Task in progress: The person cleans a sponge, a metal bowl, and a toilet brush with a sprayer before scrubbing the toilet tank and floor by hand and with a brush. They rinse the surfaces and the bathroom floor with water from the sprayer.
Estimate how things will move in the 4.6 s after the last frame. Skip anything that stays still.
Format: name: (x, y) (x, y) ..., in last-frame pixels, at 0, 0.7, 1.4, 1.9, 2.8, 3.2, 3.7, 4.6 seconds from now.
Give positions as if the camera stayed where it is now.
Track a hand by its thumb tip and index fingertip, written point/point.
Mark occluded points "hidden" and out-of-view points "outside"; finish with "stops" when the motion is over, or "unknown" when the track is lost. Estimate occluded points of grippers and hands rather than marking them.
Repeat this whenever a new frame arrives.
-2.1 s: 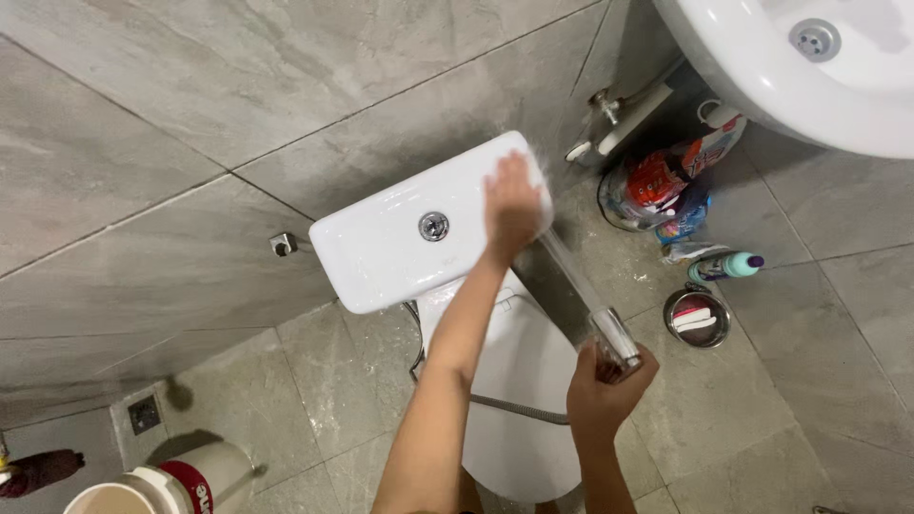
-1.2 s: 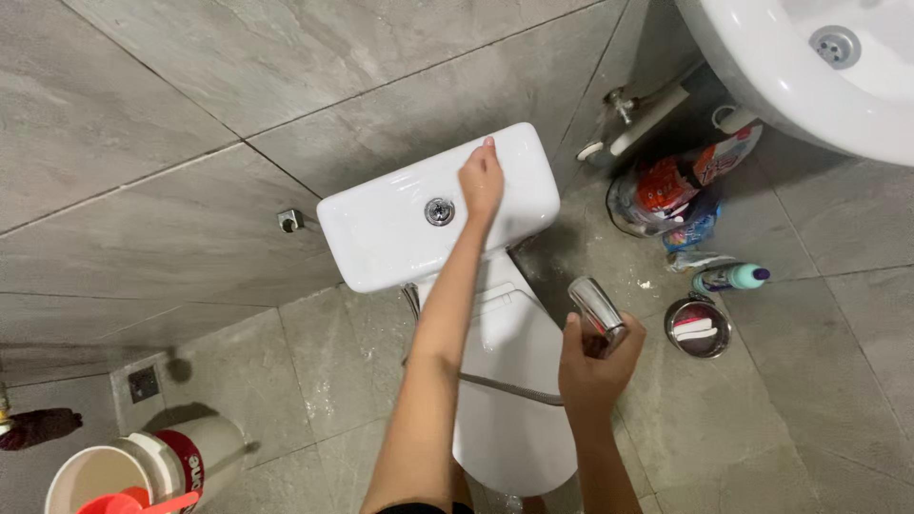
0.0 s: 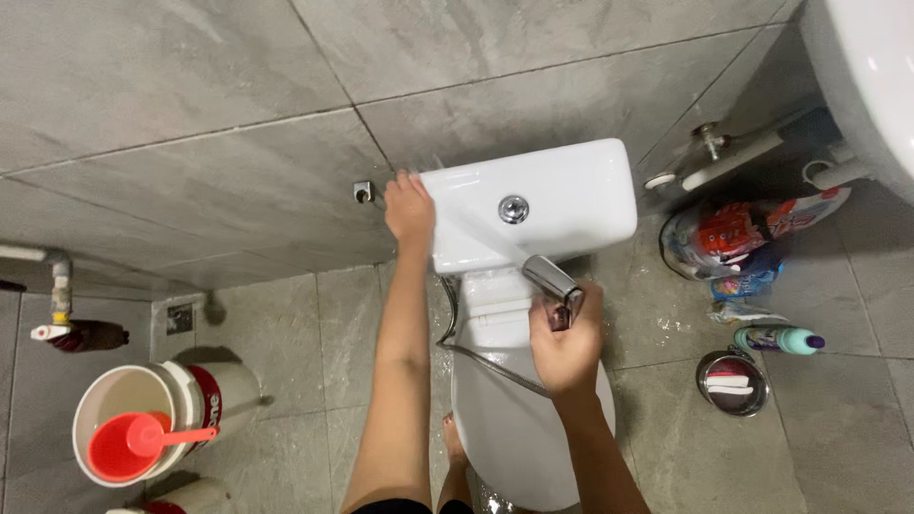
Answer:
chrome bidet sprayer with hose: (554, 283) (643, 315) (635, 325) (668, 346) (596, 361) (609, 395) (680, 394) (738, 399)
left hand: (415, 180)/(404, 177) (579, 181)/(558, 151) (487, 198)/(470, 168) (581, 197)/(556, 167) (443, 212)/(430, 183) (507, 217)/(471, 191) (554, 227)/(536, 195) (551, 250)/(521, 226)
right hand: (541, 301)/(569, 286) (609, 320)/(646, 316) (615, 336)/(651, 328) (637, 350)/(681, 345) (571, 372)/(606, 360) (585, 399)/(622, 395) (644, 396)/(687, 398) (709, 406)/(743, 405)

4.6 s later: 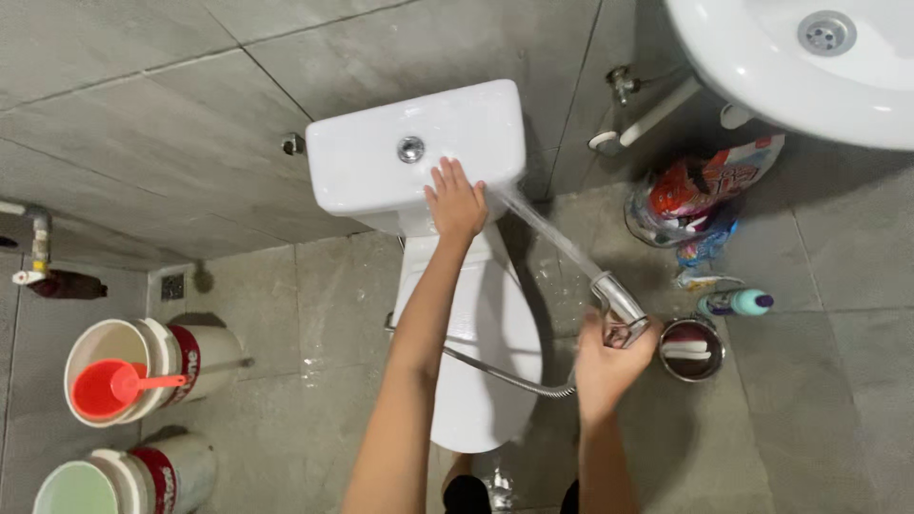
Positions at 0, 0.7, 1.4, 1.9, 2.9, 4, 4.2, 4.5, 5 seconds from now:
chrome bidet sprayer with hose: (620, 303) (725, 225) (712, 204) (694, 203) (717, 177) (687, 160) (658, 137) (633, 145) (622, 175)
left hand: (480, 184)/(452, 161) (507, 167)/(513, 128) (534, 171)/(531, 135) (507, 222)/(505, 193) (515, 164)/(496, 154) (485, 97)/(472, 85) (477, 82)/(466, 81) (472, 87)/(470, 91) (486, 110)/(498, 108)
right hand: (592, 312)/(624, 309) (698, 240)/(731, 227) (690, 219)/(715, 199) (678, 220)/(696, 201) (686, 192)/(724, 167) (664, 175)/(690, 161) (638, 152)/(665, 136) (617, 163)/(641, 150) (610, 186)/(630, 181)

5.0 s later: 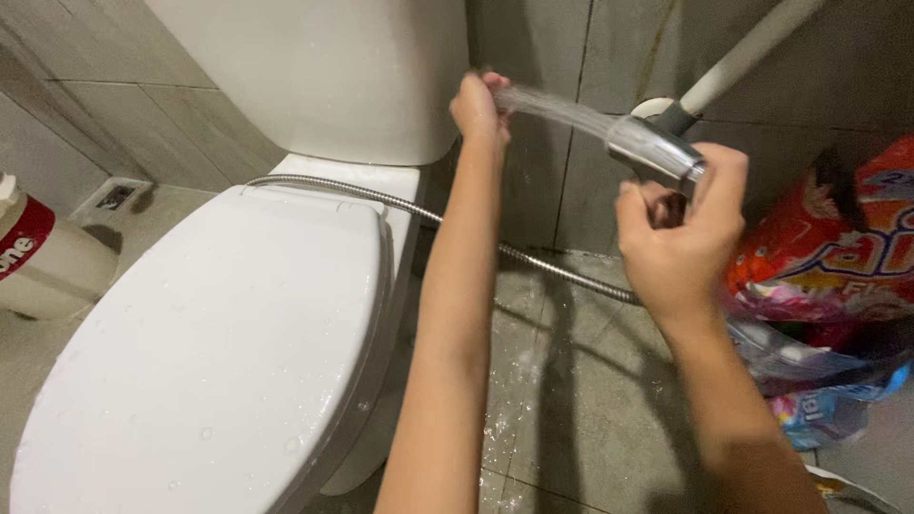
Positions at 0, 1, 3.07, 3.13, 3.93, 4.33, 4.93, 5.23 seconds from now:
chrome bidet sprayer with hose: (657, 154) (609, 166) (455, 105) (445, 98) (498, 193) (388, 201) (328, 309) (392, 308)
left hand: (475, 76)/(493, 77) (452, 163)/(450, 143) unknown
right hand: (627, 182)/(675, 171) (593, 189)/(632, 169) (434, 105)/(454, 88) (425, 102)/(442, 83) (457, 237)/(535, 154) (374, 231)/(402, 158) (314, 330)/(337, 296) (362, 322)/(410, 293)

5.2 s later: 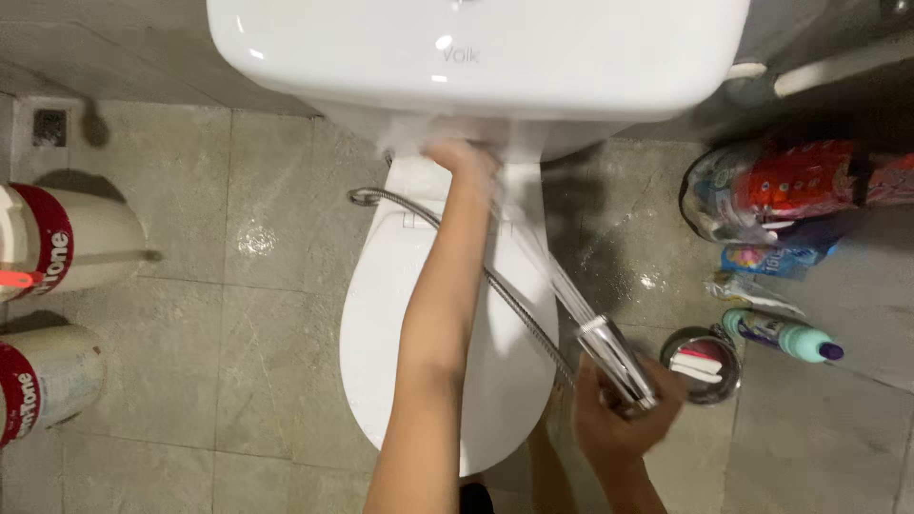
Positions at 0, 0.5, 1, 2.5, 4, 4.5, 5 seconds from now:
chrome bidet sprayer with hose: (618, 364) (692, 370) (708, 412) (669, 391) (697, 348) (709, 342) (494, 240)
left hand: (418, 141)/(437, 122) (433, 135)/(453, 106) (440, 155)/(458, 123) (392, 144)/(410, 117) (502, 147)/(525, 129) (426, 111)/(439, 85) (290, 58)/(309, 40)
right hand: (586, 364)/(637, 361) (650, 365)/(715, 371) (666, 396)/(724, 403) (633, 382)/(688, 389) (654, 338)/(706, 348) (665, 337)/(722, 335) (463, 251)/(514, 228)

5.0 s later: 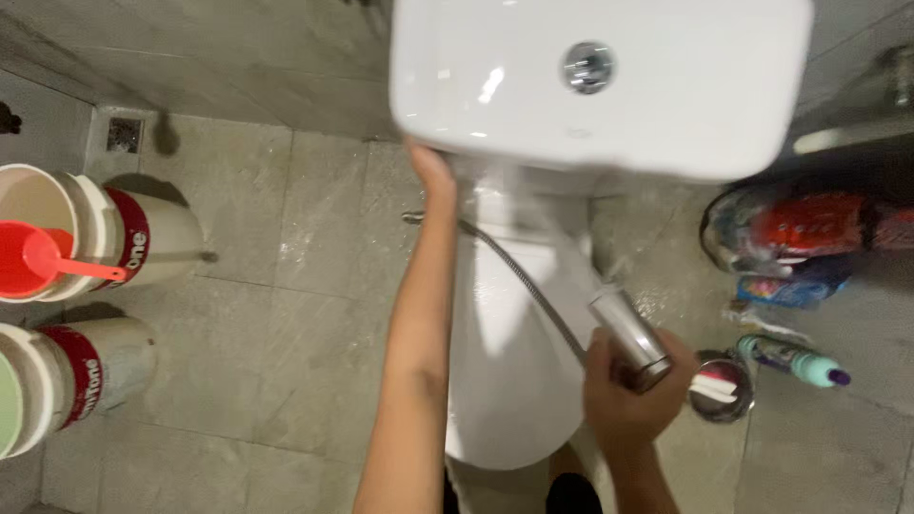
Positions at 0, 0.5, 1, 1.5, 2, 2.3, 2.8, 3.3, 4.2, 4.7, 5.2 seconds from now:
chrome bidet sprayer with hose: (631, 337) (480, 66) (380, 30) (420, 100) (441, 59) (455, 118) (560, 441) outside outside (785, 508) (774, 425)
left hand: (405, 119)/(420, 100) (440, 17)/outside (453, 40)/(481, 23) (488, 140)/(492, 134) (492, 64)/(500, 38) (486, 65)/(511, 55) (479, 177)/(502, 176) (541, 272)/(550, 278) (596, 312)/(615, 322) (615, 493)/(577, 499) (633, 506)/outside
right hand: (596, 341)/(654, 330) (470, 118)/(500, 85) (380, 76)/(399, 17) (412, 136)/(440, 94) (422, 93)/(444, 40) (436, 155)/(474, 102) (526, 424)/(559, 448) outside outside (763, 503)/(797, 507) (741, 418)/(764, 416)

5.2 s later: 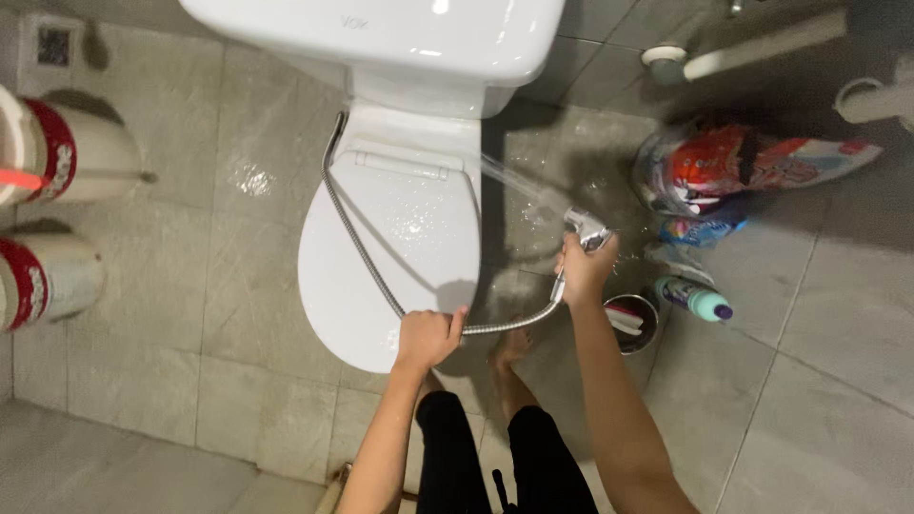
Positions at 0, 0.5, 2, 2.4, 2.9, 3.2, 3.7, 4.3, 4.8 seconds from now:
chrome bidet sprayer with hose: (587, 231) (579, 199) (751, 245) (737, 246) (670, 286) (665, 303) (664, 300) (648, 302) (648, 305)
left hand: (465, 311)/(446, 340) (471, 314)/(453, 344) (630, 354)/(605, 348) (635, 359)/(609, 353) (620, 373)/(596, 343) (614, 377)/(590, 343) (617, 376)/(599, 365) (616, 379)/(600, 355) (617, 382)/(605, 373)
right hand: (567, 234)/(588, 231) (556, 207)/(582, 197) (728, 246)/(765, 239) (713, 248)/(751, 240) (656, 290)/(682, 267) (651, 305)/(679, 285) (655, 302)/(674, 279) (652, 303)/(666, 285) (649, 307)/(664, 288)

